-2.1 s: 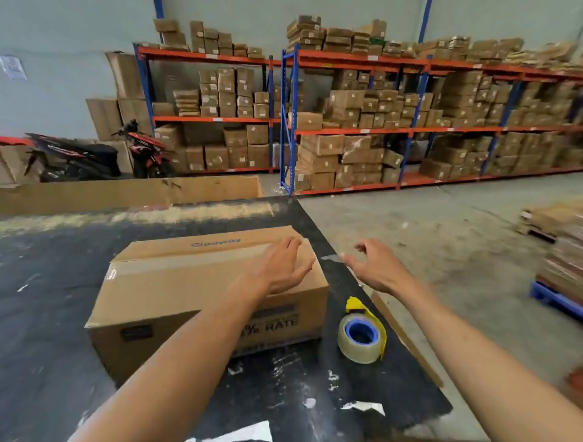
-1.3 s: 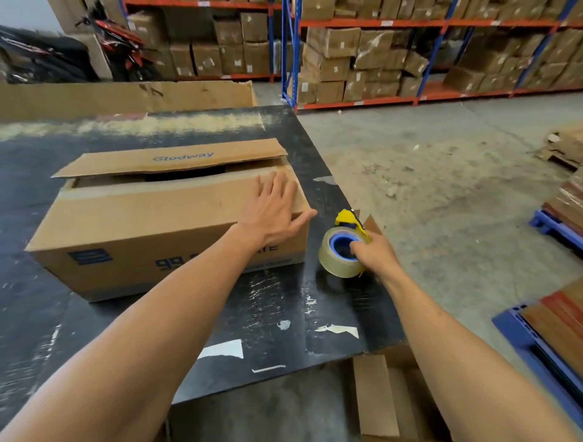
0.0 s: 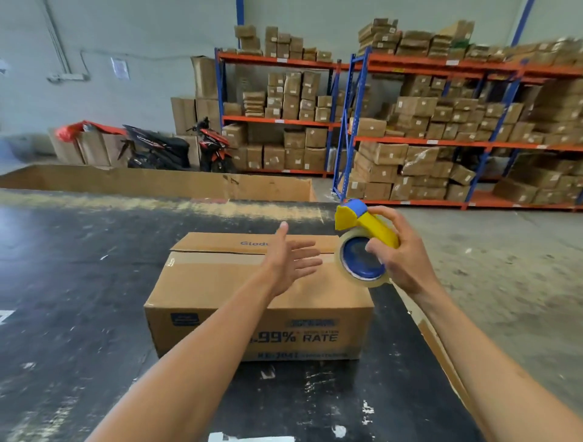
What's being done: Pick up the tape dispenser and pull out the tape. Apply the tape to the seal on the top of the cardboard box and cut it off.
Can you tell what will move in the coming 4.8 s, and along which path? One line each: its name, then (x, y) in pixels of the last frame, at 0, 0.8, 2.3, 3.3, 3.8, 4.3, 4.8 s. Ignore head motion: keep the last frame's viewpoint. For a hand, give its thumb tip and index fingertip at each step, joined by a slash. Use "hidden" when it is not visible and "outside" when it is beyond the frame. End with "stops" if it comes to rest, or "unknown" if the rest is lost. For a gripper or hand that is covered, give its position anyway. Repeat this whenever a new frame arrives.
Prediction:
yellow and blue tape dispenser with tape roll: (364, 244) (274, 241) (221, 245) (223, 246) (235, 247) (251, 247) (253, 249)
left hand: (292, 225)/(317, 247) (240, 235)/(238, 218) (172, 264)/(162, 261) (193, 258)/(185, 246) (194, 261)/(190, 246) (226, 270)/(224, 251) (237, 272)/(233, 252)
right hand: (368, 244)/(368, 210) (282, 253)/(275, 216) (215, 247)/(205, 234) (209, 245)/(202, 236) (220, 244)/(214, 240) (239, 250)/(232, 245) (239, 251)/(234, 243)

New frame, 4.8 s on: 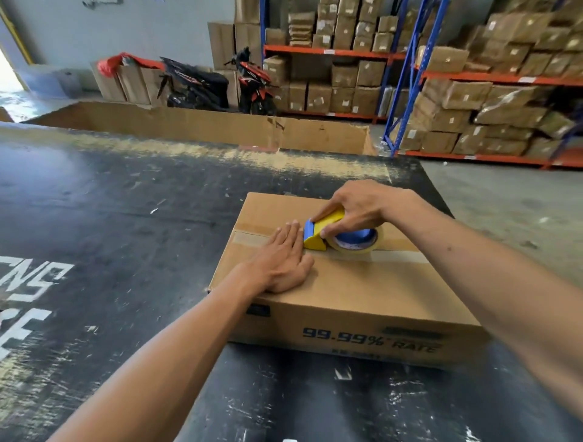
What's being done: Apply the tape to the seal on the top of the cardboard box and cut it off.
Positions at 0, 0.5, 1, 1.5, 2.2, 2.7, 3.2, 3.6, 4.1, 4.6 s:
yellow and blue tape dispenser with tape roll: (342, 231) (405, 234) (404, 235) (471, 238) (470, 238) (528, 249) (544, 257) (523, 269) (507, 270) (545, 246)
Glodway cardboard box: (346, 278) (346, 278) (346, 278) (346, 278) (346, 278) (346, 278) (346, 278) (346, 278) (346, 278) (368, 262)
left hand: (310, 254)/(303, 225) (307, 253)/(306, 225) (364, 257)/(357, 230) (367, 258)/(357, 231) (445, 279)/(403, 233) (500, 292)/(435, 236) (495, 293)/(456, 239) (494, 292)/(458, 240) (489, 295)/(457, 242) (468, 269)/(436, 242)
right hand: (318, 230)/(308, 215) (384, 235)/(366, 223) (381, 235)/(364, 224) (449, 237)/(425, 225) (447, 235)/(423, 223) (508, 248)/(478, 229) (534, 253)/(498, 232) (511, 270)/(483, 245) (498, 277)/(475, 253) (536, 219)/(521, 211)

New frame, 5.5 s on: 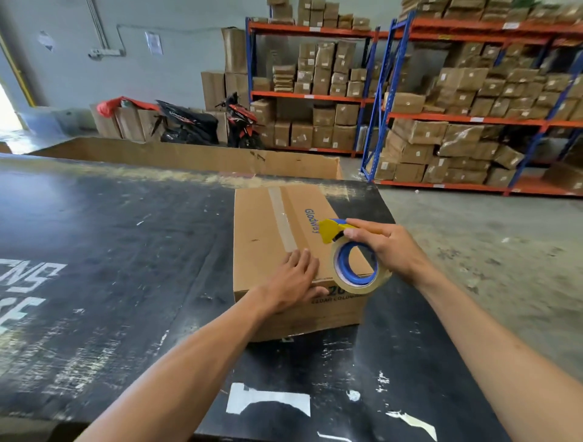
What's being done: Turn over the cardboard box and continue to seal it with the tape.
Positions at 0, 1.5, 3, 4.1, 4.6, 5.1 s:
yellow and blue tape dispenser with tape roll: (355, 255) (314, 257) (312, 283) (305, 283) (300, 280) (330, 284)
Glodway cardboard box: (293, 258) (313, 260) stops
left hand: (326, 287)/(313, 255) (280, 242)/(282, 245) (240, 273)/(231, 261) (260, 268)/(267, 247) (268, 284)/(276, 260) (273, 286)/(276, 256)
right hand: (347, 231)/(344, 221) (312, 275)/(308, 236) (314, 301)/(293, 267) (301, 296)/(284, 268) (294, 293)/(280, 267) (326, 305)/(316, 280)

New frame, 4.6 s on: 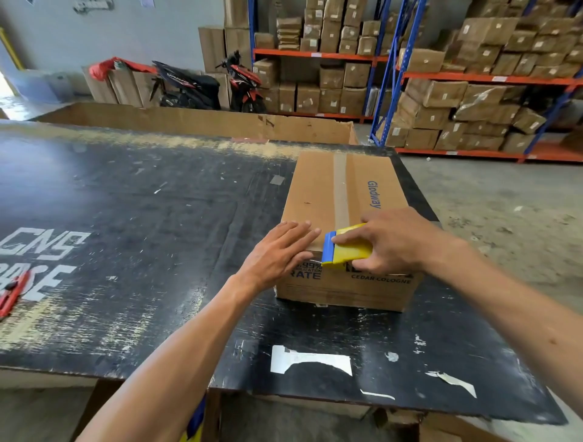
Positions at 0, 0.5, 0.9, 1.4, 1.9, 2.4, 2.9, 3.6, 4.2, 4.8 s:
yellow and blue tape dispenser with tape roll: (349, 247) (381, 251) (380, 250) (379, 247) (413, 254) (407, 256) (439, 253) (452, 255) (498, 262) (472, 265)
left hand: (309, 251)/(314, 227) (314, 253)/(314, 223) (331, 258)/(341, 224) (337, 252)/(345, 226) (337, 252)/(346, 224) (377, 257)/(377, 227) (372, 255)/(375, 226) (409, 253)/(405, 228) (406, 253)/(403, 226) (413, 262)/(399, 229)
right hand: (344, 259)/(325, 233) (381, 272)/(363, 246) (375, 267)/(356, 237) (373, 264)/(353, 234) (431, 287)/(399, 250) (414, 276)/(392, 256) (440, 276)/(416, 249) (459, 274)/(430, 243) (511, 284)/(480, 251) (487, 284)/(458, 263)

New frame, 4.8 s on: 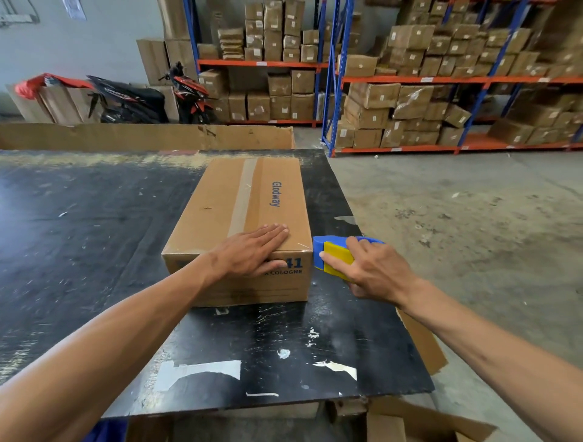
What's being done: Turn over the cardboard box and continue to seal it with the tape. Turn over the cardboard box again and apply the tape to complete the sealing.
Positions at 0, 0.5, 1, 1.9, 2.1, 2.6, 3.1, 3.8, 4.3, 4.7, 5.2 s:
yellow and blue tape dispenser with tape roll: (341, 254) (348, 246) (366, 231) (326, 223) (319, 224) (328, 219) (353, 205) (322, 213) (319, 216) (301, 228) (286, 219)
Glodway cardboard box: (243, 230) (243, 230) (240, 229) (243, 237) (243, 235) (220, 237) (216, 238) (253, 229) (258, 228) (252, 229) (252, 231)
left hand: (286, 259)/(284, 227) (317, 249)/(309, 237) (311, 250)/(291, 243) (239, 256)/(231, 213) (279, 248)/(251, 207) (209, 252)/(222, 228) (332, 242)/(291, 215) (287, 255)/(281, 219) (264, 263)/(271, 225) (264, 260)/(267, 222) (204, 183)/(251, 206)
right hand: (353, 271)/(330, 254) (370, 273)/(349, 248) (372, 256)/(362, 228) (312, 212)/(321, 190) (305, 211)/(313, 191) (315, 207)/(321, 187) (343, 190)/(357, 173) (309, 199)/(321, 180) (306, 203)/(316, 183) (289, 217)/(296, 189) (283, 241)/(283, 194)

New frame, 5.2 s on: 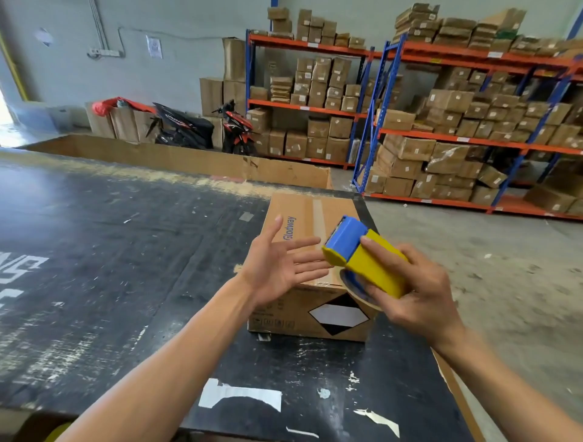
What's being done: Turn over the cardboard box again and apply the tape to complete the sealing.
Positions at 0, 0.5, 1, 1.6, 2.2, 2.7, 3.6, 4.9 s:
yellow and blue tape dispenser with tape roll: (364, 262) (339, 278) (337, 280) (319, 283) (318, 283) (315, 281) (341, 283) (358, 286)
left hand: (289, 218)/(321, 243) (303, 260)/(308, 255) (256, 261)/(252, 257) (255, 277)/(243, 266) (232, 272)/(227, 252) (282, 275)/(283, 256) (288, 287)/(293, 269) (307, 291)/(316, 260)
right hand: (359, 281)/(365, 239) (338, 298)/(336, 258) (337, 299)/(324, 262) (327, 306)/(306, 278) (322, 302)/(303, 278) (313, 295)/(294, 270) (339, 294)/(319, 266) (363, 305)/(340, 277)

